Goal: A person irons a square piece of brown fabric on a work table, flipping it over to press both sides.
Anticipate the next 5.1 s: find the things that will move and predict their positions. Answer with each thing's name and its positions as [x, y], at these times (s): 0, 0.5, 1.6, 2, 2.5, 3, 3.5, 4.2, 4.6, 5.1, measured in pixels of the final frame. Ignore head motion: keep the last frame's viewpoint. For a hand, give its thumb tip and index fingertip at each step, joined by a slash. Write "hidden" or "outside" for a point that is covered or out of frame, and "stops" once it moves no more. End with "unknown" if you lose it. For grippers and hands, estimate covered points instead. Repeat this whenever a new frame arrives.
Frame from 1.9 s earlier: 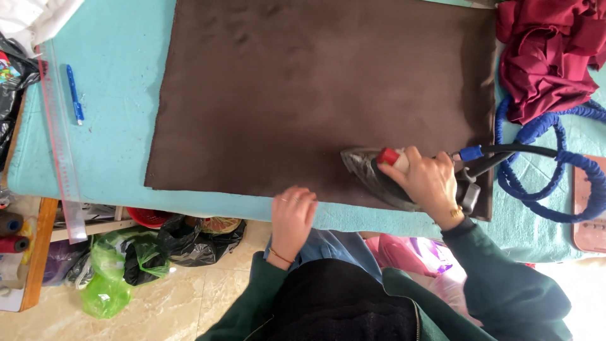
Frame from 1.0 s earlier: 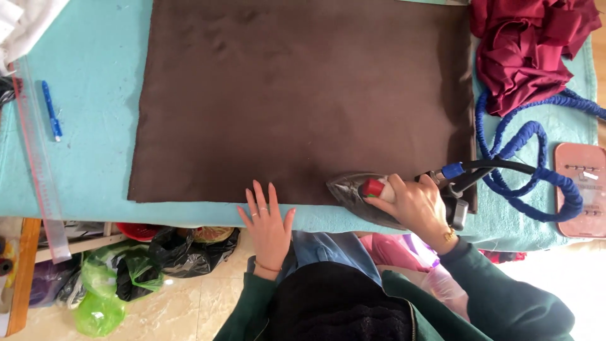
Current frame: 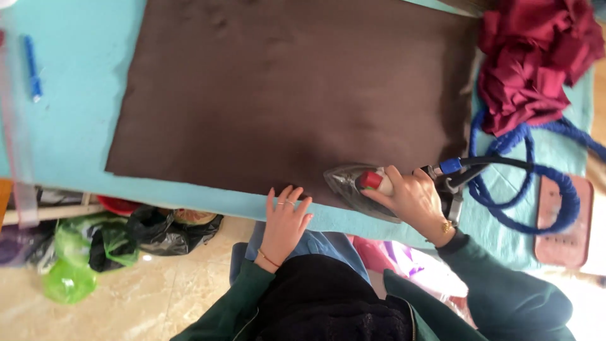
steam iron with red button and blue hose: [386, 191] [304, 119] [306, 176] [302, 131] [290, 159] [289, 183] [292, 180] [290, 178] [249, 141] [258, 177]
left hand: [311, 213]/[309, 199] [312, 224]/[311, 210] [270, 228]/[270, 211] [269, 239]/[270, 220] [267, 234]/[269, 224] [272, 230]/[270, 228] [261, 207]/[255, 211] [222, 191]/[203, 175] [210, 199]/[193, 184] [197, 194]/[180, 173]
right hand: [363, 195]/[389, 179] [275, 103]/[305, 95] [283, 170]/[310, 156] [277, 116]/[307, 105] [265, 148]/[295, 138] [265, 187]/[288, 161] [271, 188]/[285, 163] [269, 187]/[280, 157] [221, 137]/[247, 119] [232, 178]/[253, 155]

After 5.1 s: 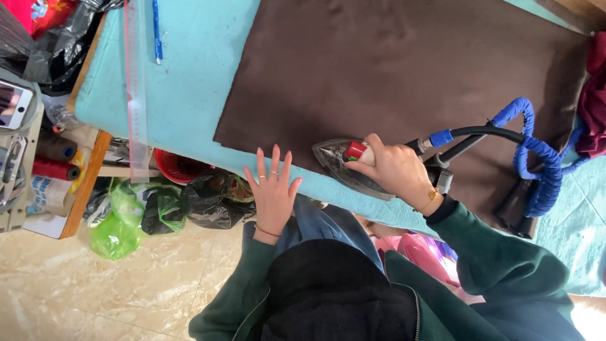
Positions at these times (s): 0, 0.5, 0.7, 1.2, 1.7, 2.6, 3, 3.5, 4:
steam iron with red button and blue hose: [373, 169] [395, 128] [427, 146] [447, 184] [423, 89] [348, 125] [327, 153] [325, 159] [304, 131]
left hand: [301, 176]/[290, 154] [296, 170]/[283, 150] [303, 170]/[288, 150] [362, 200]/[365, 187] [363, 202]/[361, 191] [282, 168]/[267, 155] [259, 173]/[244, 161] [240, 175]/[232, 165] [230, 179]/[224, 170]
right hand: [348, 166]/[369, 146] [375, 122]/[398, 104] [410, 146]/[432, 128] [425, 182]/[454, 169] [403, 61]/[434, 64] [319, 117]/[350, 104] [301, 149]/[327, 135] [302, 157]/[325, 139] [274, 118]/[305, 106]

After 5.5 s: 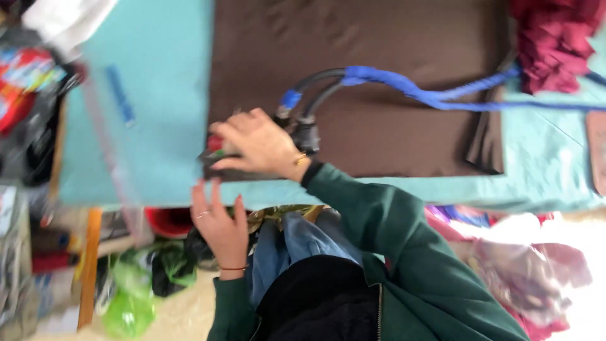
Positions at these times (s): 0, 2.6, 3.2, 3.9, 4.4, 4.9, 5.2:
steam iron with red button and blue hose: [254, 152] [265, 132] [259, 141] [269, 158] [263, 154] [288, 154] [247, 158]
left hand: [241, 196]/[216, 180] [247, 121]/[244, 127] [230, 157]/[220, 149] [222, 197]/[216, 195] [217, 183]/[210, 183] [207, 180]/[200, 180] [192, 187]/[189, 182]
right hand: [213, 170]/[213, 127] outside [270, 171]/[252, 124] [251, 170]/[263, 146] [247, 161]/[255, 137] [274, 165]/[285, 141] [228, 170]/[235, 146]

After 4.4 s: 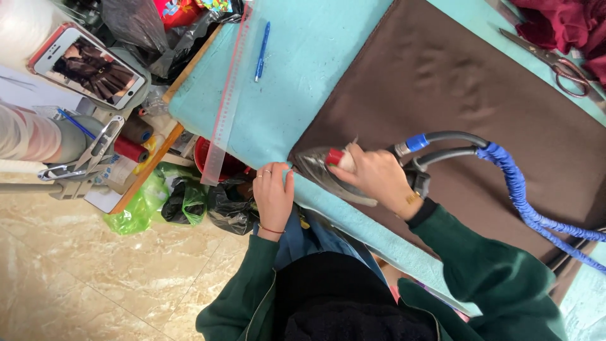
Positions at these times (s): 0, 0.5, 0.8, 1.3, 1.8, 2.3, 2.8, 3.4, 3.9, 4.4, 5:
steam iron with red button and blue hose: [350, 175] [373, 190] [335, 171] [366, 181] [376, 144] [366, 126] [357, 145] [372, 170] [422, 196] [396, 110] [393, 89]
left hand: [292, 172]/[287, 168] [283, 163]/[278, 159] [269, 161]/[269, 156] [292, 168]/[292, 161] [322, 186]/[319, 177] [322, 187]/[320, 179] [308, 173]/[304, 168] [313, 171]/[309, 167] [357, 191]/[354, 184] [358, 182]/[355, 175] [307, 149]/[294, 138]
right hand: [333, 173]/[353, 157] [355, 192]/[377, 177] [314, 171]/[331, 154] [346, 181]/[365, 160] [356, 135]/[381, 120] [348, 108]/[375, 108] [333, 136]/[360, 126] [349, 164]/[373, 149] [403, 190]/[432, 179] [378, 92]/[403, 88] [374, 63]/[400, 67]

